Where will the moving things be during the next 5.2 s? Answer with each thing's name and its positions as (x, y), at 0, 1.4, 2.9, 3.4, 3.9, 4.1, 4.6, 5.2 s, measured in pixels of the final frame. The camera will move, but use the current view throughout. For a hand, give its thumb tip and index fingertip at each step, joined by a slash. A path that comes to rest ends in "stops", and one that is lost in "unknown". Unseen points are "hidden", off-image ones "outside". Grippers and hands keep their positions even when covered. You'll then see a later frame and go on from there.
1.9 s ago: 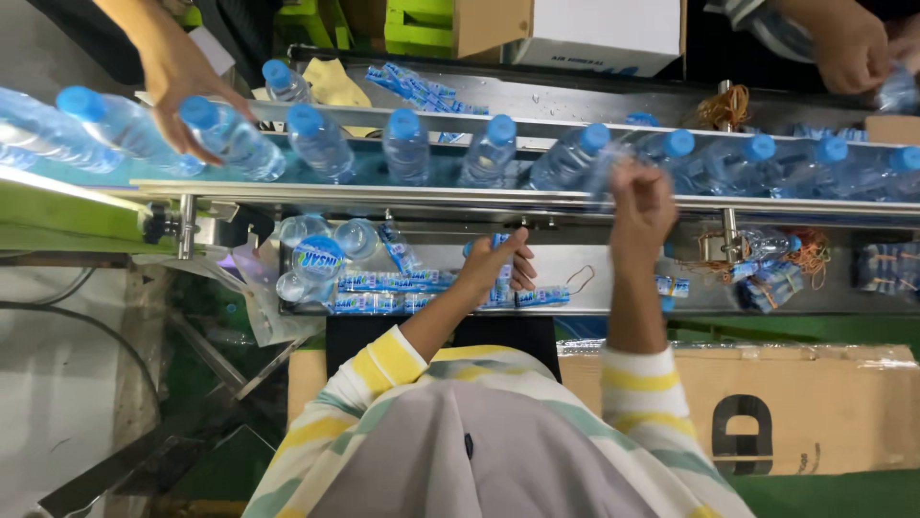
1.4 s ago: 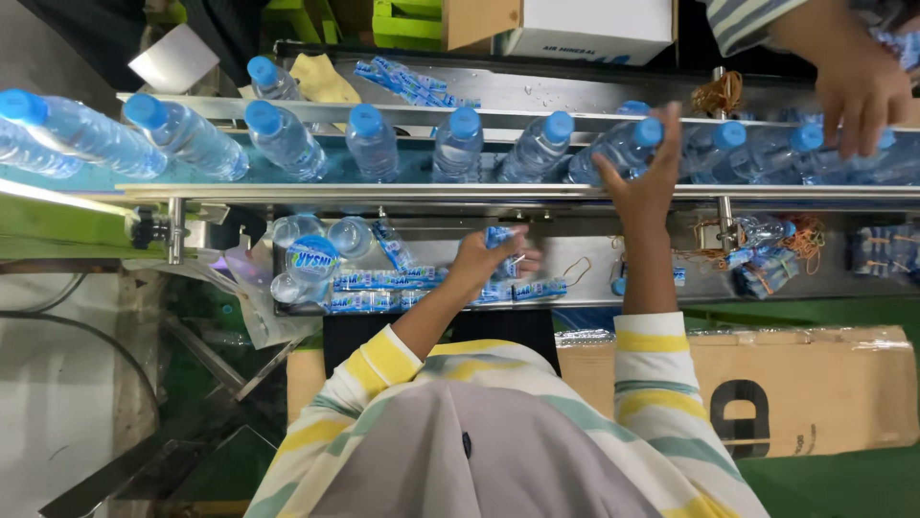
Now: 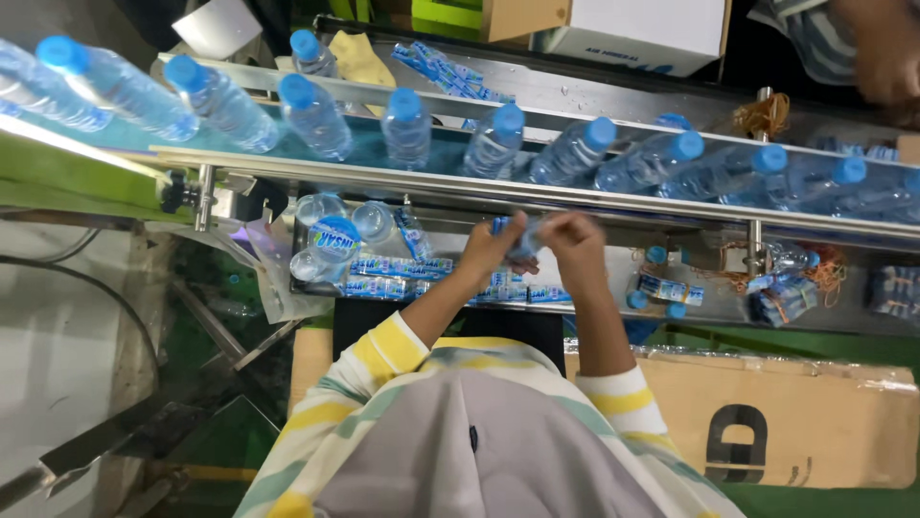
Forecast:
stack of blue bottle labels: (506, 237) (463, 259) (464, 257) (474, 232) (478, 250) (487, 238) (494, 254) (504, 239)
blue sleeve label: hidden hidden hidden hidden (549, 121) (565, 143) hidden hidden
left hand: (525, 213)/(525, 242) (465, 211)/(489, 236) (472, 243)/(495, 233) (505, 219)/(494, 221) (491, 242)/(501, 232) (500, 230)/(506, 208) (498, 205)/(519, 239) (524, 222)/(525, 231)
right hand: (533, 228)/(542, 226) (547, 152)/(552, 153) (501, 124)/(510, 94) (523, 198)/(573, 163) (543, 124)/(547, 119) (547, 159)/(604, 98) (567, 195)/(583, 193) (581, 177)/(667, 138)

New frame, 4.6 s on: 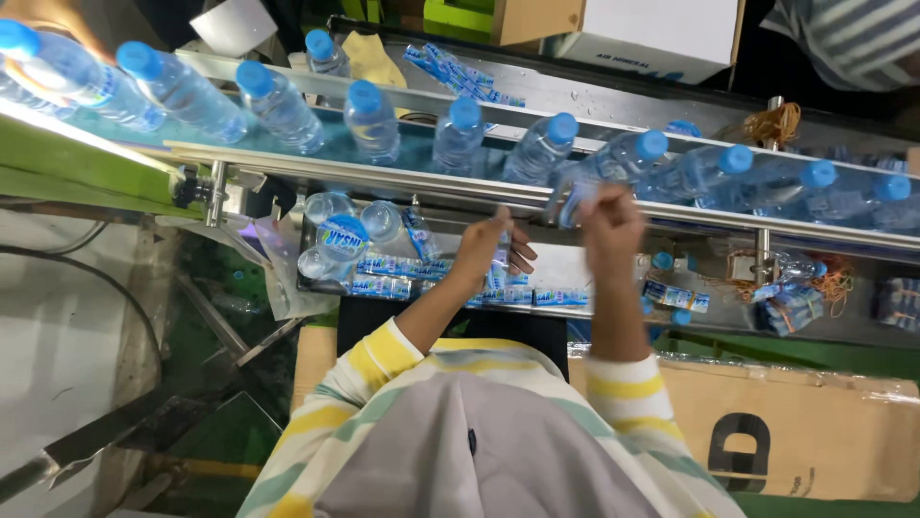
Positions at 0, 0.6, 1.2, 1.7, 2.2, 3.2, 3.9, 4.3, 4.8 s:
stack of blue bottle labels: (500, 256) (511, 241) (514, 246) (524, 242) (512, 264) (543, 249) hidden hidden hidden
left hand: (505, 207)/(525, 241) (531, 225)/(532, 234) (528, 240)/(545, 228) (550, 237)/(543, 242) (526, 250)/(538, 256) (564, 240)/(542, 261) (423, 243)/(440, 239) (443, 241)/(457, 243) (536, 294)/(536, 283)
right hand: (575, 199)/(591, 196) (590, 180)/(677, 143) (606, 139)/(613, 125) (545, 249)/(559, 234) (646, 140)/(659, 144) (551, 255)/(560, 247) (651, 144)/(720, 126) (698, 194)/(796, 199) (547, 294)/(557, 273)

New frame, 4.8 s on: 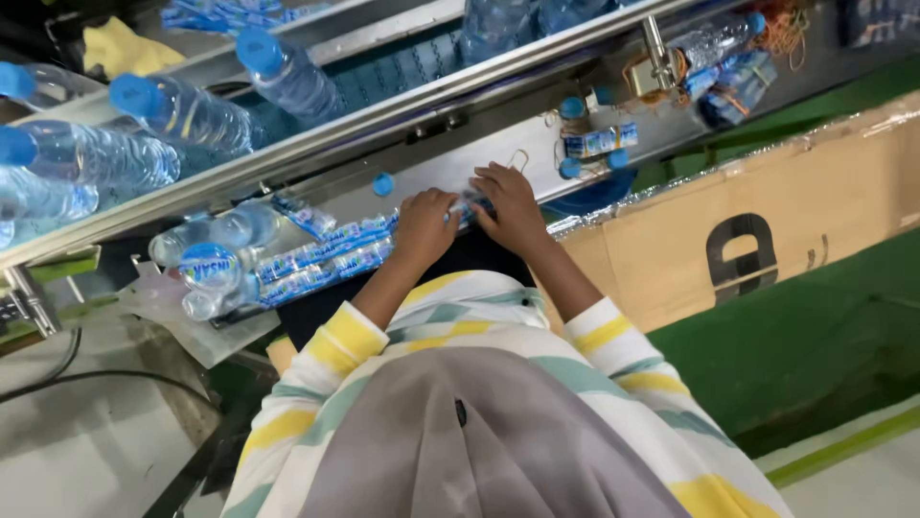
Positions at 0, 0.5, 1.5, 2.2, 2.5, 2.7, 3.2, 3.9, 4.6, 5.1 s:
stack of blue bottle labels: (467, 209) (472, 214) (404, 155) (407, 182) (401, 172) (403, 161) (409, 171) (412, 157) (425, 152) (410, 150)
blue sleeve label: hidden hidden hidden (430, 4) (451, 9) hidden hidden hidden hidden hidden
left hand: (460, 211)/(459, 198) (461, 212)/(461, 210) (426, 128)/(432, 124) (416, 137)/(439, 143) (420, 154)/(431, 132) (440, 133)/(431, 132) (420, 147)/(435, 141) (424, 110)/(438, 129) (452, 126)/(442, 129) (430, 120)/(426, 136)
right hand: (471, 206)/(470, 180) (486, 210)/(477, 197) (435, 164)/(447, 138) (427, 24)/(433, 21) (433, 32)/outside (455, 48)/outside outside (465, 64)/(479, 83) (464, 130)/(477, 103) (432, 128)/(438, 113)

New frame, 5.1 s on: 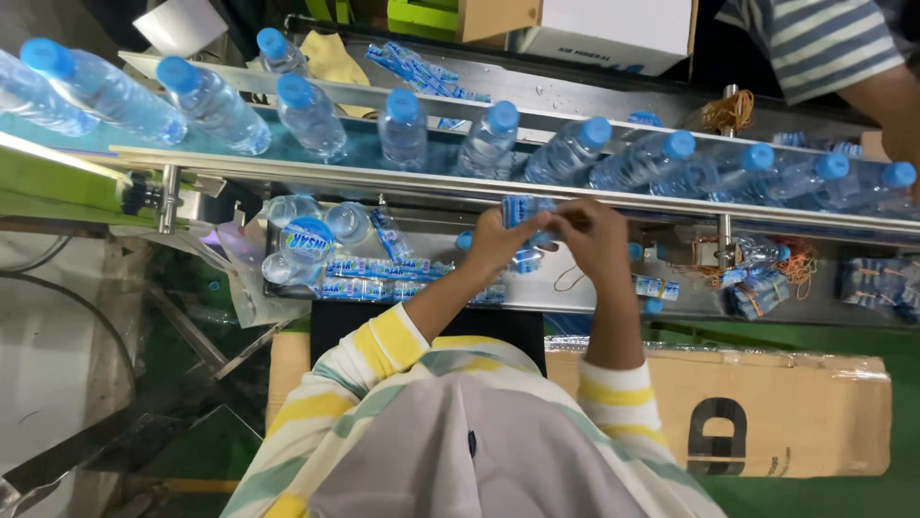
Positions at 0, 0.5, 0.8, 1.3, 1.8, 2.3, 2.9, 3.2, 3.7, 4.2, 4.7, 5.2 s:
stack of blue bottle labels: (525, 230) (531, 249) (529, 251) (540, 244) (527, 252) (536, 243) (525, 251) (528, 244) (524, 235) (507, 244) (511, 237) (508, 254)
blue sleeve label: (543, 216) (653, 141) (688, 141) hidden hidden hidden hidden hidden hidden hidden hidden hidden
blue sleeve label: hidden hidden hidden hidden (646, 163) (671, 162) hidden hidden hidden hidden hidden hidden
blue sleeve label: hidden hidden hidden hidden hidden hidden (611, 194) (624, 146) hidden hidden hidden hidden
blue sleeve label: hidden hidden hidden hidden hidden hidden hidden hidden (549, 221) (594, 116) hidden hidden
left hand: (547, 215)/(532, 225) (546, 238)/(556, 240) (538, 249)/(558, 238) (559, 237)/(557, 232) (548, 223)/(548, 245) (562, 235)/(559, 230) (549, 221)/(551, 241) (539, 245)/(555, 222) (552, 220)/(535, 220) (521, 237)/(534, 226) (539, 214)/(529, 219) (530, 213)/(535, 241)
right hand: (543, 221)/(552, 213) (651, 145)/(665, 148) (686, 136)/(691, 142) (673, 156)/(794, 152) (650, 159)/(657, 156) (652, 158)/(748, 129) (620, 198)/(626, 204) (610, 138)/(635, 117) (543, 235)/(553, 238) (568, 125)/(591, 138) (584, 169)/(683, 140) (624, 148)/(628, 149)

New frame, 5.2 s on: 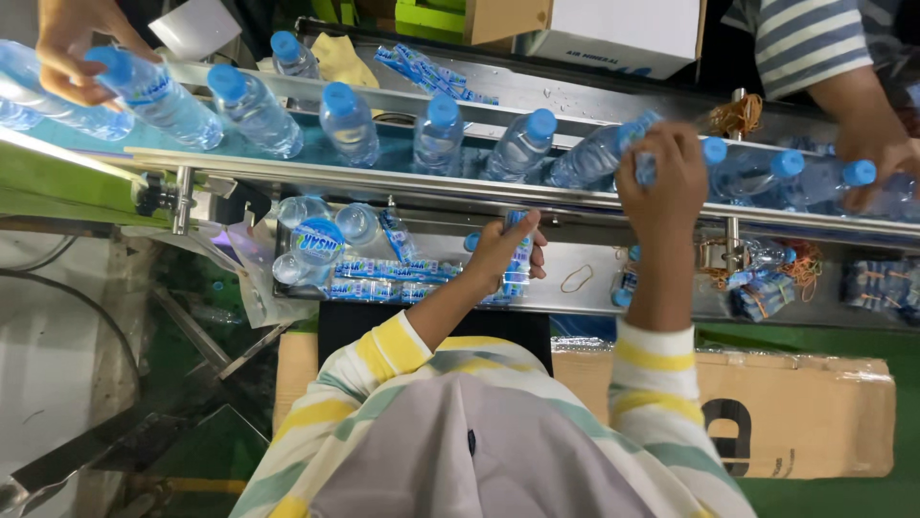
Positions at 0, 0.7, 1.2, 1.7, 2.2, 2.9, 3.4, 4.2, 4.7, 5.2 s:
stack of blue bottle labels: (516, 255) (516, 241) (463, 243) (464, 246) (409, 335) (407, 322) (407, 326) (460, 254) (463, 260) (478, 252)
blue sleeve label: hidden (536, 238) (499, 135) hidden hidden hidden hidden hidden hidden hidden
blue sleeve label: hidden hidden hidden hidden hidden hidden hidden (555, 131) (583, 148) hidden
left hand: (538, 214)/(543, 242) (545, 215)/(532, 232) (475, 236)/(489, 225) (489, 226)/(491, 227) (417, 333)/(435, 337) (412, 318)/(432, 322) (424, 329)/(442, 321) (476, 226)/(483, 250) (477, 225)/(486, 253) (503, 237)/(507, 235)
right hand: (633, 150)/(637, 151) (539, 228)/(550, 234) (483, 134)/(501, 103) (527, 155)/(616, 116) (540, 272)/(534, 285) (527, 264)/(538, 247) (529, 260)/(534, 290) (555, 145)/(557, 148) (560, 156)/(608, 116) (625, 195)/(655, 199)

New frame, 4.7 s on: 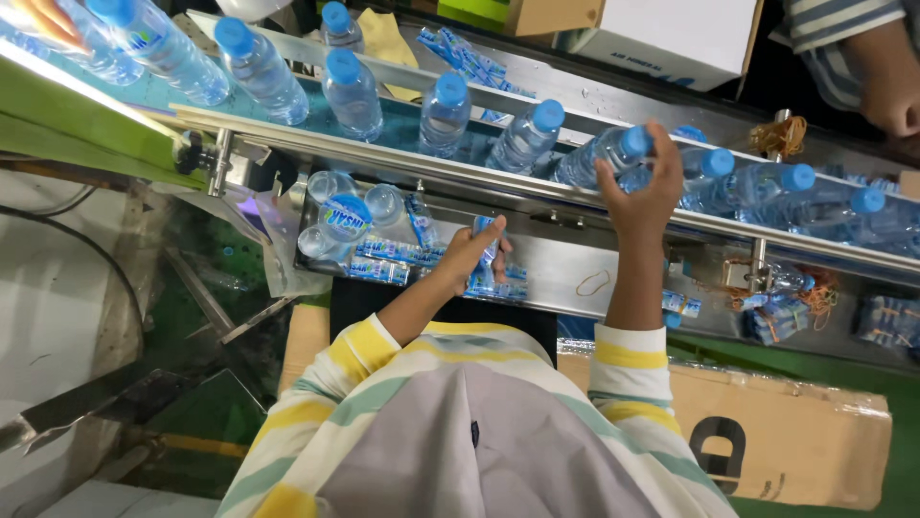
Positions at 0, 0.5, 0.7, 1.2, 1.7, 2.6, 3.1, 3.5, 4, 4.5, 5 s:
stack of blue bottle labels: (484, 252) (502, 245) (510, 248) (497, 249) (499, 253) (511, 271) (542, 245) (532, 261) (531, 265) (550, 258) (533, 259)
blue sleeve label: hidden hidden hidden (652, 162) (655, 149) (734, 172) hidden hidden hidden hidden hidden
blue sleeve label: hidden hidden hidden hidden hidden hidden (560, 245) (698, 171) (733, 185) hidden hidden
left hand: (502, 219)/(508, 248) (530, 233)/(533, 232) (545, 242)/(530, 246) (519, 220)/(521, 244) (520, 223)/(523, 250) (525, 267)/(541, 269) (570, 242)/(540, 254) (558, 229)/(561, 257) (558, 235)/(560, 267) (576, 260)/(576, 259) (559, 233)/(559, 253)
right hand: (596, 158)/(651, 123) (655, 204)/(685, 211) (547, 245)/(561, 249) (646, 157)/(642, 158) (640, 158)/(679, 119) (705, 170)/(752, 176) (566, 261)/(567, 251) (701, 183)/(702, 186) (715, 185)/(755, 181) (722, 208)/(785, 215) (644, 178)/(648, 182)

